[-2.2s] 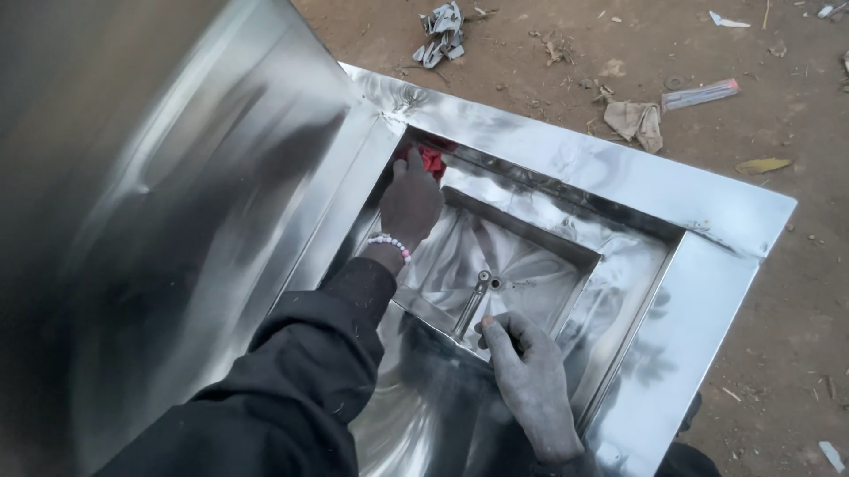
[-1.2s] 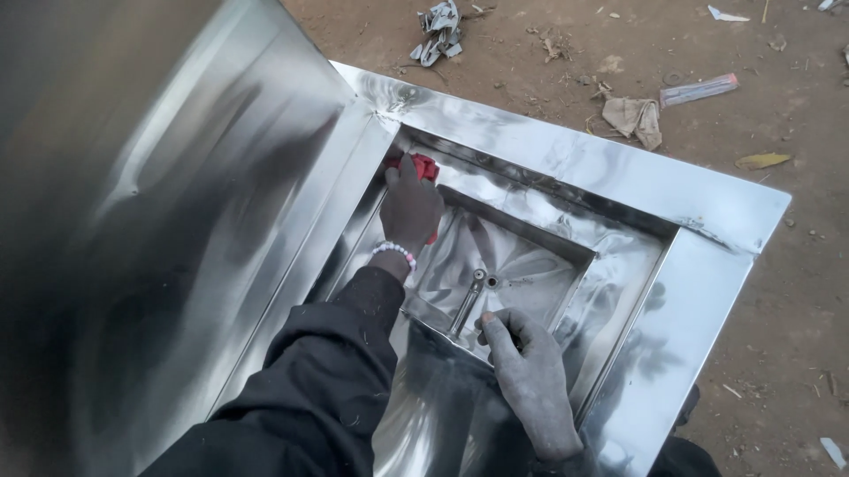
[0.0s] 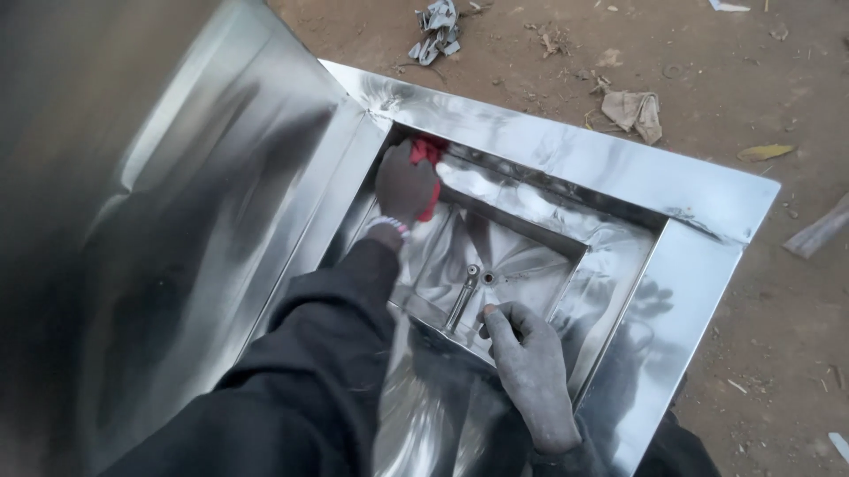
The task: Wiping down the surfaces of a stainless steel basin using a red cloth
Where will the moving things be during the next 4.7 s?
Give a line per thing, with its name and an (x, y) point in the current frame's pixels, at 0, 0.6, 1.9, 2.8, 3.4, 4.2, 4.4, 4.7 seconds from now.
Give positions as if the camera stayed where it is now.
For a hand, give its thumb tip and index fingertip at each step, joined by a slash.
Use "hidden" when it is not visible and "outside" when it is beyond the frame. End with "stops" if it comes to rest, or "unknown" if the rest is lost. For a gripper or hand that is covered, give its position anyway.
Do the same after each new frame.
red cloth: (426, 156) (427, 149) (639, 233) (580, 283) (546, 313) (531, 300) (555, 390) (615, 280)
left hand: (422, 167)/(422, 164) (421, 152)/(420, 156) (640, 247)/(657, 227) (576, 283)/(580, 281) (551, 329)/(550, 312) (541, 325)/(545, 308) (555, 415)/(564, 393) (609, 299)/(620, 290)
right hand: (488, 307)/(480, 335) (491, 302)/(480, 326) (596, 290)/(601, 288) (655, 277)/(696, 299) (659, 281)/(696, 307) (659, 277)/(698, 298) stops

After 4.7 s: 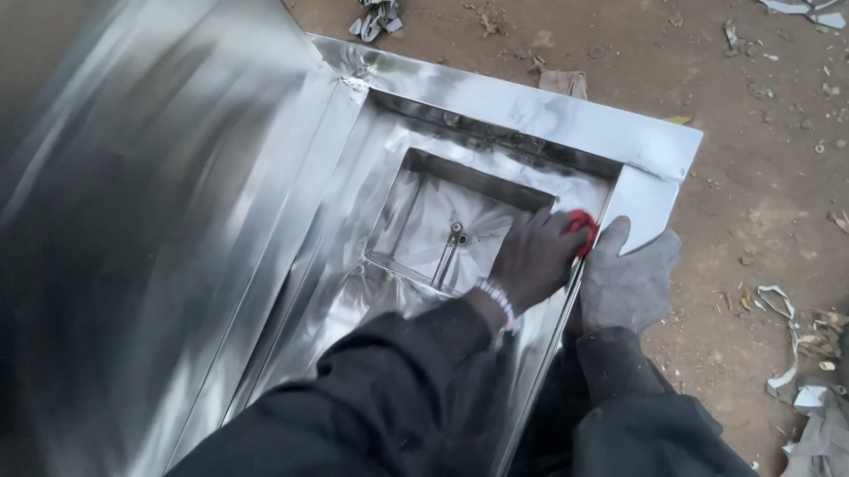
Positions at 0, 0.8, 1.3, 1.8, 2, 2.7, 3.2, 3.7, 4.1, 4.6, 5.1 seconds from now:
red cloth: (582, 229) (520, 319) (537, 293) (432, 290) (430, 295) (435, 272) (446, 230) (442, 238) (452, 272) (512, 262) (510, 249)
left hand: (578, 246)/(587, 238) (527, 359)/(527, 307) (532, 321)/(541, 296) (424, 309)/(419, 291) (429, 325)/(431, 305) (441, 290)/(438, 278) (459, 241)/(455, 230) (455, 253)/(447, 246) (462, 269)/(449, 276) (502, 265)/(514, 267) (505, 262)/(505, 256)
right hand: (623, 219)/(652, 237) (631, 223)/(651, 244) (630, 222)/(654, 242) (631, 222)/(656, 239) (631, 222)/(656, 241) (632, 223)/(651, 247) (632, 219)/(649, 245) (628, 218)/(646, 244) (629, 215)/(650, 240) (628, 214)/(647, 241) (627, 224)/(677, 216)

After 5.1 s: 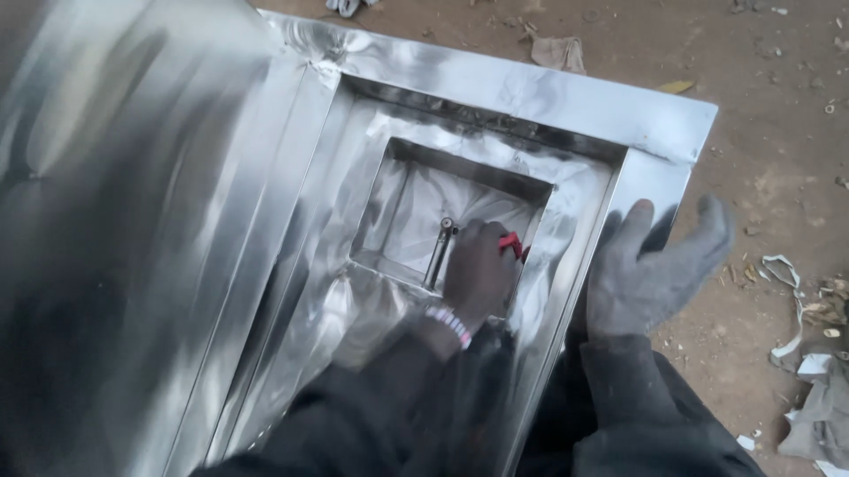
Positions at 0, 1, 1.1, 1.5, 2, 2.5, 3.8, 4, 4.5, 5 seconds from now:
red cloth: (511, 245) (493, 222) (498, 222) (498, 222) (497, 236) (495, 244) (448, 216) (454, 237) (453, 278) (496, 230)
left hand: (506, 259)/(506, 253) (364, 153)/(342, 97) (365, 152)/(347, 101) (371, 154)/(354, 109) (373, 153)/(355, 119) (373, 153)/(357, 129) (373, 152)/(354, 136) stops
right hand: (641, 220)/(697, 209) (488, 235)/(512, 215) (492, 237)/(516, 224) (504, 222)/(523, 228) (496, 236)/(507, 239) (492, 244)/(502, 249) (463, 227)/(452, 210) (452, 242)/(452, 237) (472, 250)/(460, 244) (498, 226)/(509, 221)

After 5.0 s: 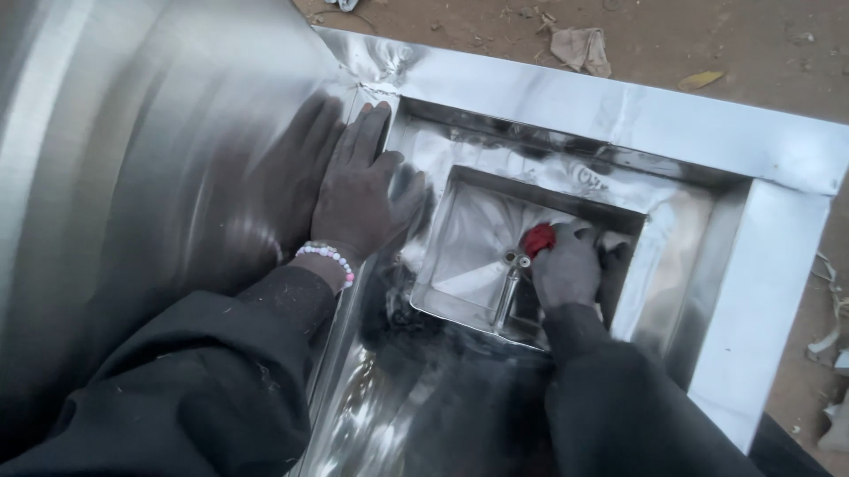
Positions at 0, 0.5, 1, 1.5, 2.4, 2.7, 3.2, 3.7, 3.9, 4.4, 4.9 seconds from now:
red cloth: (537, 240) (490, 302) (547, 263) (447, 279) (585, 234) (564, 237) (482, 209) (569, 235) (546, 228) (550, 240) (546, 237)
right hand: (541, 236)/(551, 229) (485, 315)/(477, 309) (537, 278)/(549, 254) (454, 273)/(456, 269) (565, 221)/(570, 204) (552, 227)/(563, 219) (492, 224)/(483, 205) (521, 262)/(520, 259) (557, 244)/(555, 225) (536, 261)/(560, 228) (545, 235)/(573, 229)

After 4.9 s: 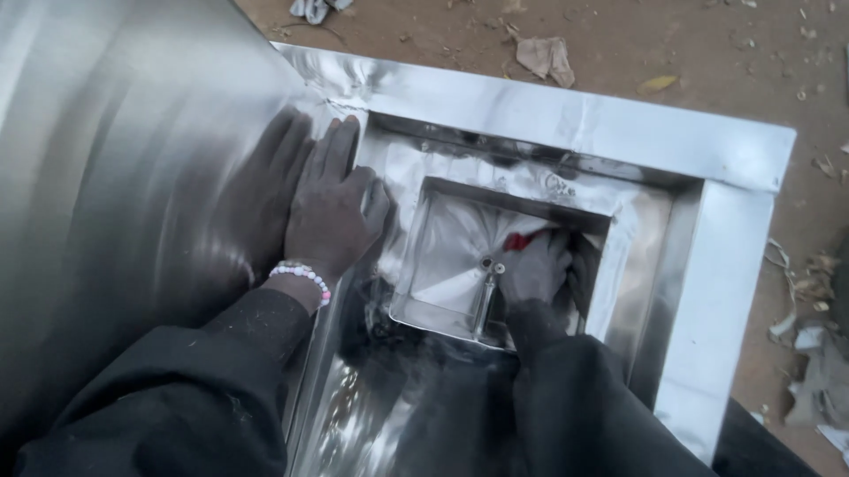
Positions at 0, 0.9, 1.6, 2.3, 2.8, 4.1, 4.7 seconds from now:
red cloth: (517, 241) (547, 255) (547, 218) (541, 229) (540, 224) (535, 244) (524, 280)
right hand: (516, 240)/(542, 233) (560, 267)/(583, 244) (529, 230)/(529, 240) (549, 230)/(549, 235) (565, 219)/(552, 217) (539, 280)/(550, 278) (533, 288)/(548, 286)

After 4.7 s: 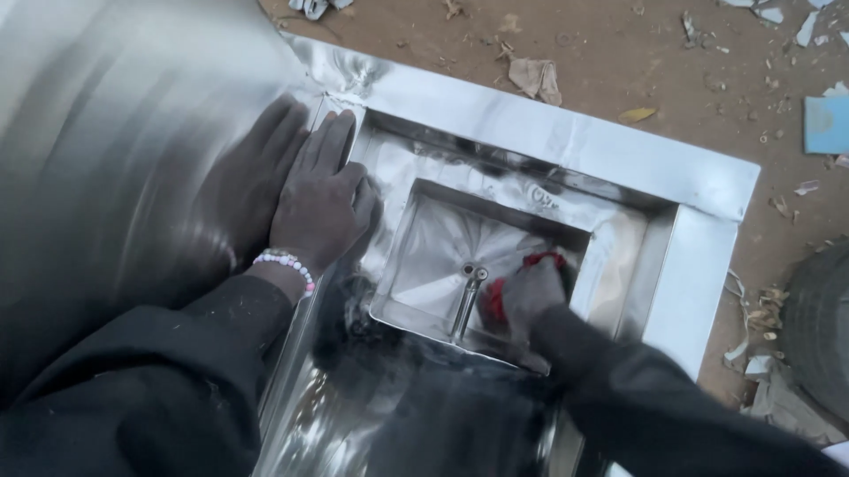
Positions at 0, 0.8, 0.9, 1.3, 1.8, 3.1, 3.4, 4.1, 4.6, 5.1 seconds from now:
red cloth: (501, 294) (524, 309) (528, 272) (513, 269) (499, 253) (485, 241) (489, 236) (485, 249) (460, 263) (495, 254)
right hand: (510, 303)/(524, 302) (535, 363)/(541, 357) (541, 318)/(551, 314) (515, 296)/(528, 288) (513, 276)/(524, 270) (504, 264)/(507, 234) (489, 258)/(513, 249) (498, 259)/(503, 246) (472, 264)/(471, 248) (508, 263)/(503, 238)

